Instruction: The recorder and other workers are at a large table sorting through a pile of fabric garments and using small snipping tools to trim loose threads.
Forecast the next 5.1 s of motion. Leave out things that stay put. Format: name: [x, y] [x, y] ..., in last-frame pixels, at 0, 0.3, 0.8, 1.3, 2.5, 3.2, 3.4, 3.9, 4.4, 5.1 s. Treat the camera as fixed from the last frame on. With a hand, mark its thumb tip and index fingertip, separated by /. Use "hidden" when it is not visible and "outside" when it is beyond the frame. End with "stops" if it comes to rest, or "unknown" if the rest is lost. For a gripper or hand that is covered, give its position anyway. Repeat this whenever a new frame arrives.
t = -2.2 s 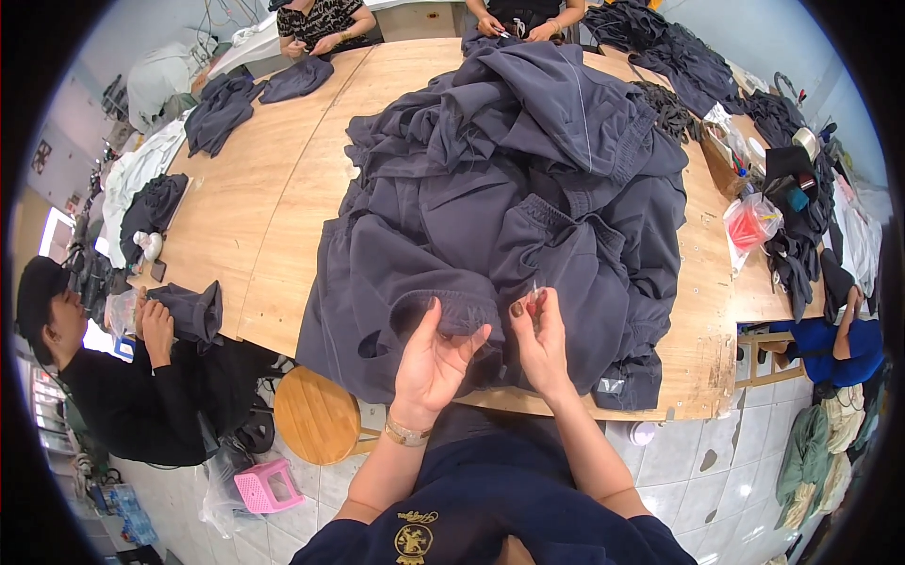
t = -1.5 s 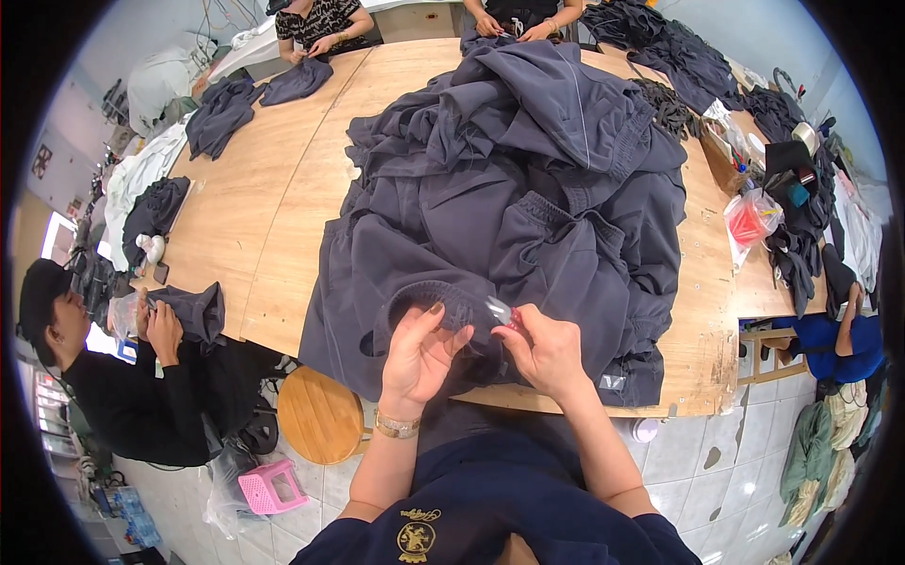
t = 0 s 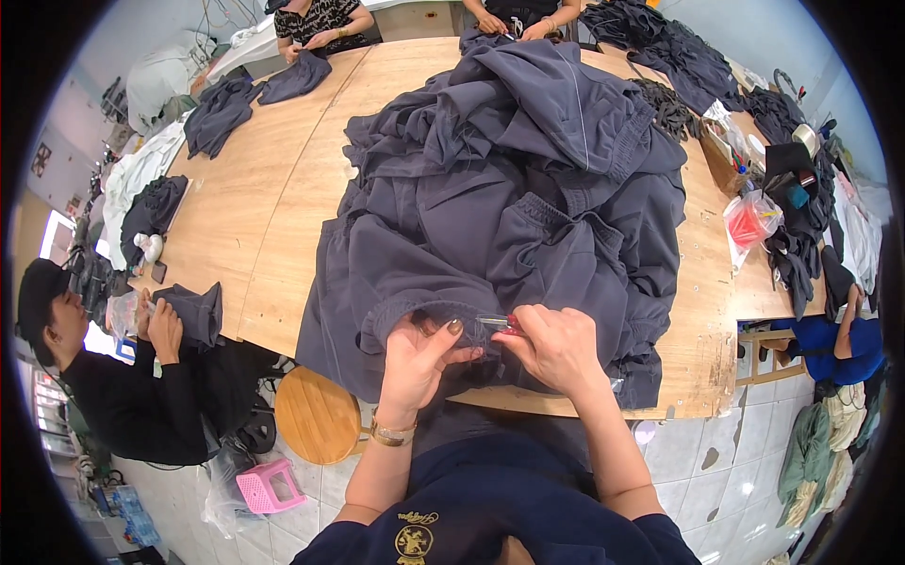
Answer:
red-handled thread snips: [506, 322] [505, 322] [489, 326] [521, 331] [506, 322] [510, 329] [535, 308] [509, 310] [544, 303] [512, 331]
left hand: [454, 324]/[448, 295] [458, 325]/[454, 299] [462, 322]/[453, 296] [441, 303]/[445, 290] unknown
right hand: [497, 339]/[524, 328] [496, 336]/[526, 328] [477, 340]/[493, 329] [502, 353]/[523, 339] [496, 339]/[521, 329] [500, 342]/[525, 334] [515, 326]/[525, 326] [504, 326]/[510, 309] [517, 326]/[514, 328] [505, 344]/[530, 335]

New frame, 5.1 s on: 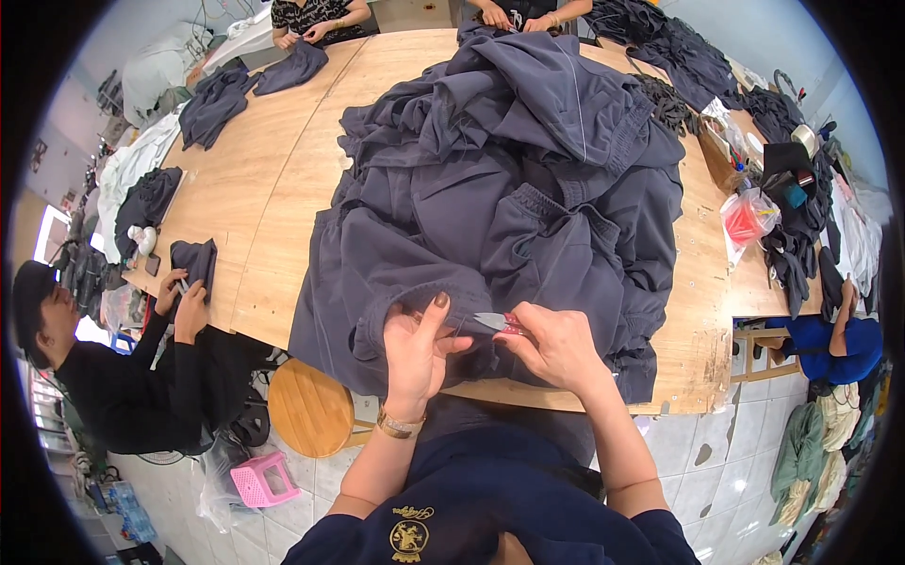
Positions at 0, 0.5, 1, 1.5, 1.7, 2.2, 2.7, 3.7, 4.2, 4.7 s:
red-handled thread snips: [506, 323] [476, 339] [515, 288] [505, 326] [499, 329] [489, 330] [491, 327] [489, 325] [487, 323] [461, 349]
left hand: [440, 298]/[432, 285] [435, 301]/[440, 290] [474, 335]/[434, 283] [447, 325]/[448, 314] [436, 325]/[439, 315] [443, 333]/[446, 323] [447, 334]/[450, 325] [434, 324]/[432, 317] [433, 330]/[430, 322] [454, 344]/[430, 298]
right hand: [499, 337]/[524, 328] [485, 326]/[473, 307] [477, 303]/[471, 298] [485, 348]/[496, 326] [484, 348]/[511, 338] [476, 343]/[513, 342] [481, 342]/[513, 339] [482, 342]/[513, 336] [481, 337]/[511, 333] [488, 344]/[468, 311]

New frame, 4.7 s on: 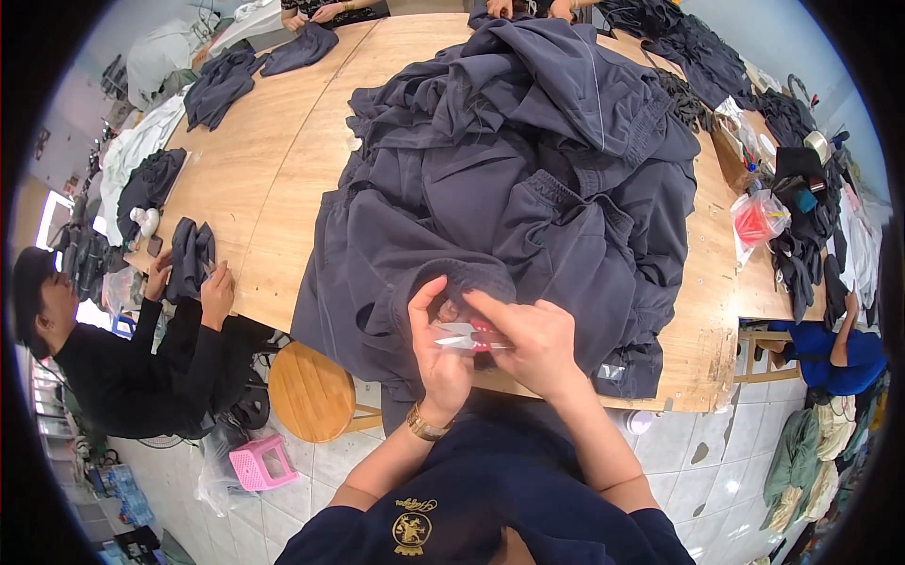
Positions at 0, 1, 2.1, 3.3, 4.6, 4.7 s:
red-handled thread snips: [471, 336] [518, 322] [511, 319] [512, 306] stops
left hand: [464, 331]/[441, 283] [456, 317]/[457, 311] [482, 338]/[481, 332] [466, 318]/[445, 302] [452, 309]/[429, 287] [451, 310]/[427, 288]
right hand: [498, 332]/[480, 298] [504, 337]/[535, 334] [502, 332]/[531, 332] [500, 321]/[531, 321] [504, 322]/[541, 322] [503, 322]/[540, 322]

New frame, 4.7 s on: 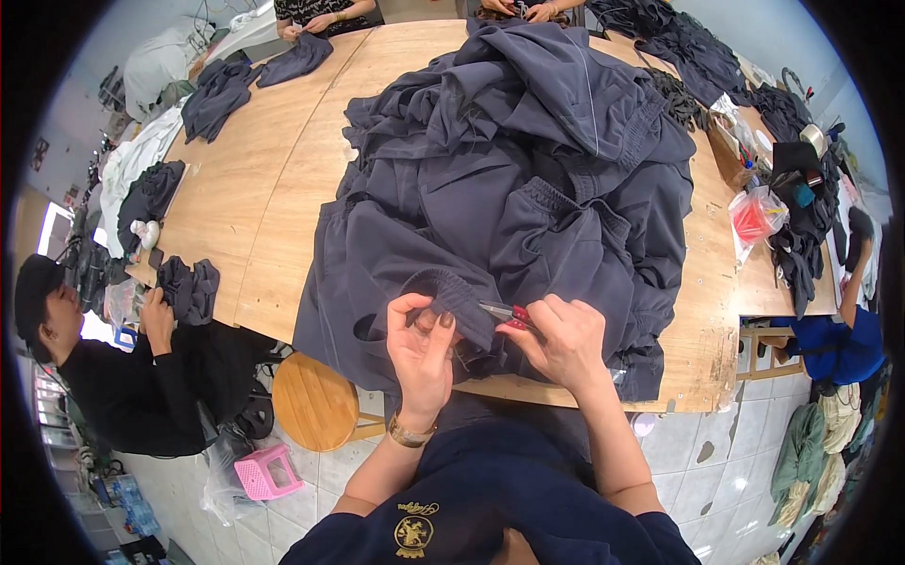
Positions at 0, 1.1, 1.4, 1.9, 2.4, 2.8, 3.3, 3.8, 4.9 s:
red-handled thread snips: [513, 315] [510, 319] [518, 312] [512, 313] [514, 313] [512, 310] [516, 308] [552, 279] [643, 270]
left hand: [449, 320]/[425, 298] [450, 321]/[426, 300] [448, 320]/[426, 300] [452, 321]/[430, 301] [451, 318]/[429, 298] [454, 320]/[431, 299] [459, 325]/[432, 301] [468, 323]/[453, 286] [483, 320]/[460, 300]
right hand: [501, 329]/[538, 328] [497, 337]/[529, 329] [500, 329]/[533, 327] [497, 329]/[530, 325] [499, 328]/[531, 326] [497, 326]/[527, 323] [500, 326]/[528, 322] [508, 310]/[530, 284] [590, 267]/[607, 277]

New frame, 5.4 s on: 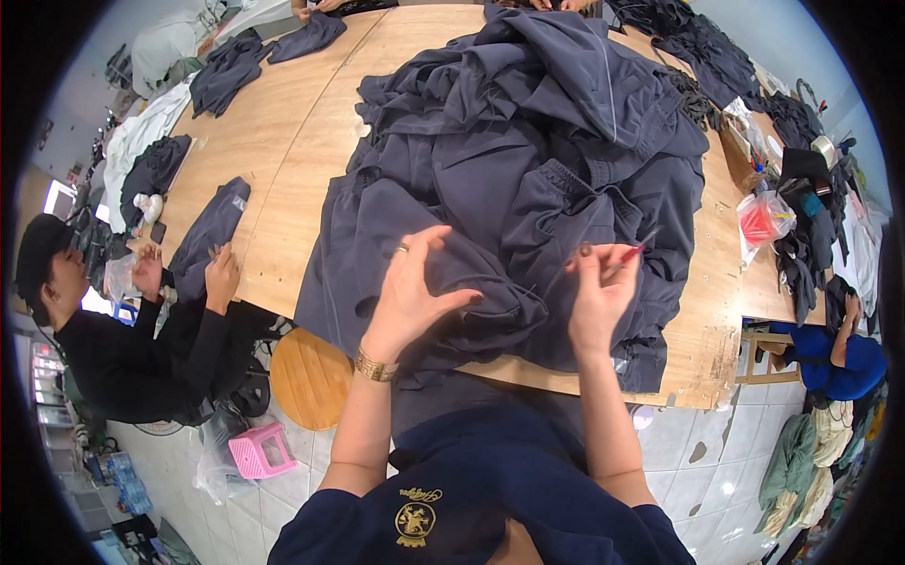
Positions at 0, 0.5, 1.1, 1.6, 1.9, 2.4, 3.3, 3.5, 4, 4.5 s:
red-handled thread snips: [631, 254] [491, 266] [564, 276] [553, 257] [551, 254] [557, 247] [538, 245] [535, 242] [471, 225] [477, 265]
dark grey pants with elastic cuffs: [441, 271] [415, 278] [433, 276] [440, 294] [441, 300] [433, 281] [448, 283] [447, 284] [449, 290] [443, 291]
left hand: [471, 292]/[448, 237] [425, 309]/[399, 313] [373, 244]/[411, 238] [398, 281]/[396, 277] [447, 341]/[439, 345] [361, 288]/[375, 264] [429, 273]/[426, 268] [431, 277]/[428, 273] [436, 277]/[434, 273] [431, 269]/[426, 266]
right hand: [584, 249]/[602, 261] [481, 292]/[504, 273] [530, 287]/[547, 282] [527, 273]/[545, 269] [527, 272]/[544, 268] [525, 267]/[542, 261] [516, 264]/[537, 258] [514, 263]/[536, 257] [461, 234]/[464, 239] [478, 276]/[503, 263]

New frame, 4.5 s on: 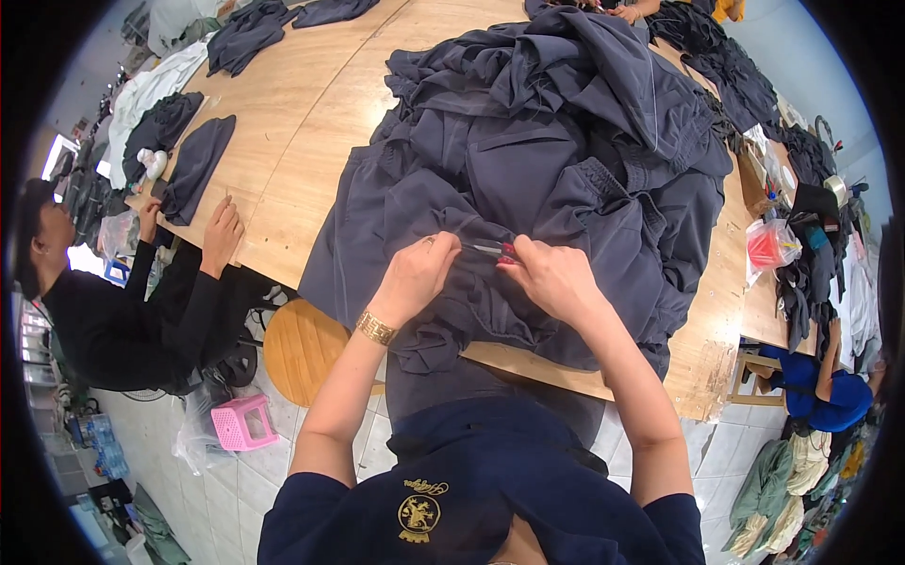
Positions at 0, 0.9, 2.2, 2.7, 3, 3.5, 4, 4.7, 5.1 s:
red-handled thread snips: [502, 253] [483, 261] [516, 230] [537, 260] [552, 270] [591, 285] [567, 264] [522, 281] [513, 281]
dark grey pants with elastic cuffs: [464, 275] [458, 280] [438, 268] [448, 257] [455, 257] [464, 244] [461, 239] [450, 236] [451, 233]
left hand: [453, 253]/[449, 248] [443, 267]/[442, 259] [385, 279]/[405, 285] [436, 278]/[437, 268] [457, 286]/[479, 278] [460, 247]/[483, 241] [466, 254]/[480, 236] [450, 246]/[467, 236] [453, 245]/[470, 234]
right hand: [502, 265]/[527, 255] [492, 272]/[514, 258] [498, 259]/[517, 250] [507, 286]/[520, 271] [510, 296]/[522, 274] [539, 319]/[560, 304] [528, 285]/[548, 275] [511, 294]/[533, 297] [509, 296]/[533, 297]

